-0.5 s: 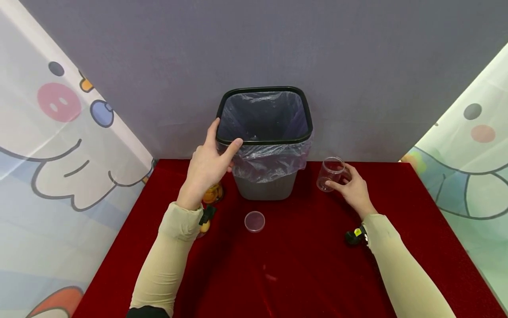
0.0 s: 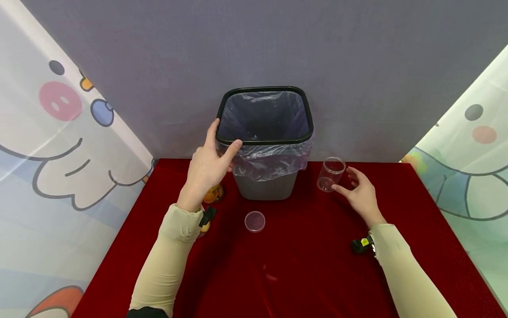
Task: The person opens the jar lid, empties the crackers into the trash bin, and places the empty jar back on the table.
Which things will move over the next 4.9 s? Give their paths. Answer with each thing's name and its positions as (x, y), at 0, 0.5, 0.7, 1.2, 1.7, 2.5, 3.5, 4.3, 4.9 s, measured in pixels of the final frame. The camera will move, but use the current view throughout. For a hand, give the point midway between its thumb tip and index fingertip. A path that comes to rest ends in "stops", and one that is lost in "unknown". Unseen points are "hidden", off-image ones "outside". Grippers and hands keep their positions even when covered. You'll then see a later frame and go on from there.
clear jar of crackers: (203, 227) (203, 227) (203, 227) (203, 227) (203, 227) (196, 220) (235, 221) (282, 227) (287, 228)
large translucent jar lid: hidden hidden hidden (192, 217) (192, 217) (189, 215) (230, 217) (281, 222) (287, 224)
left hand: (226, 128) (222, 134) (219, 141) (205, 173) (188, 202) (188, 221) (231, 223) (282, 229) (289, 233)
right hand: (345, 177) (350, 188) (347, 196) (339, 212) (337, 218) (330, 218) (316, 217) (301, 222) (288, 229)

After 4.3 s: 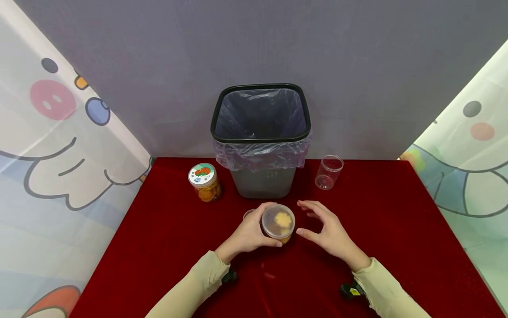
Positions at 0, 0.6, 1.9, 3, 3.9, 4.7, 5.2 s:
right hand: (299, 221) (285, 227) (284, 225) (285, 227) (290, 224) (285, 227) (285, 226)

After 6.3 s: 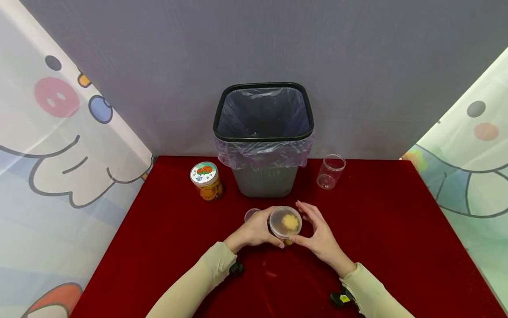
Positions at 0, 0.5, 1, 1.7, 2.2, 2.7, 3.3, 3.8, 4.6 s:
right hand: (294, 223) (286, 226) (286, 226) (291, 223) (292, 223) (286, 227) (288, 226) (291, 222) (284, 226)

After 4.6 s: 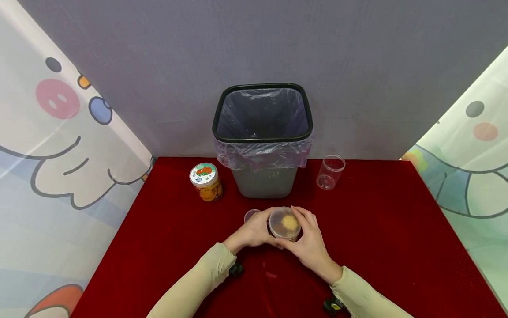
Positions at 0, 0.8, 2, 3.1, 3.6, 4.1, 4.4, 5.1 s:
large translucent jar lid: (284, 223) (285, 222) (285, 223) (297, 210) (319, 207) (334, 210) (336, 212) (335, 215)
right hand: (284, 227) (284, 227) (287, 228) (298, 214) (321, 211) (338, 213) stops

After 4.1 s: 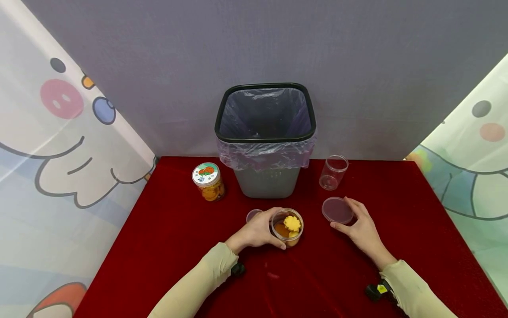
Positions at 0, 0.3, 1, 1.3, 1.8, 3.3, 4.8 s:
clear jar of crackers: (287, 227) (287, 227) (287, 228) (287, 227) hidden (287, 227) (214, 181)
right hand: (341, 214) (343, 216) (343, 217) (344, 211) (343, 184) (303, 116) (302, 116)

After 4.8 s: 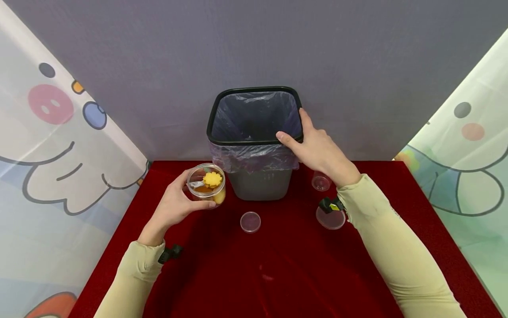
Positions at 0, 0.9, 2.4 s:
clear jar of crackers: (207, 184) (179, 125) (217, 96)
left hand: (205, 187) (177, 126) (209, 85)

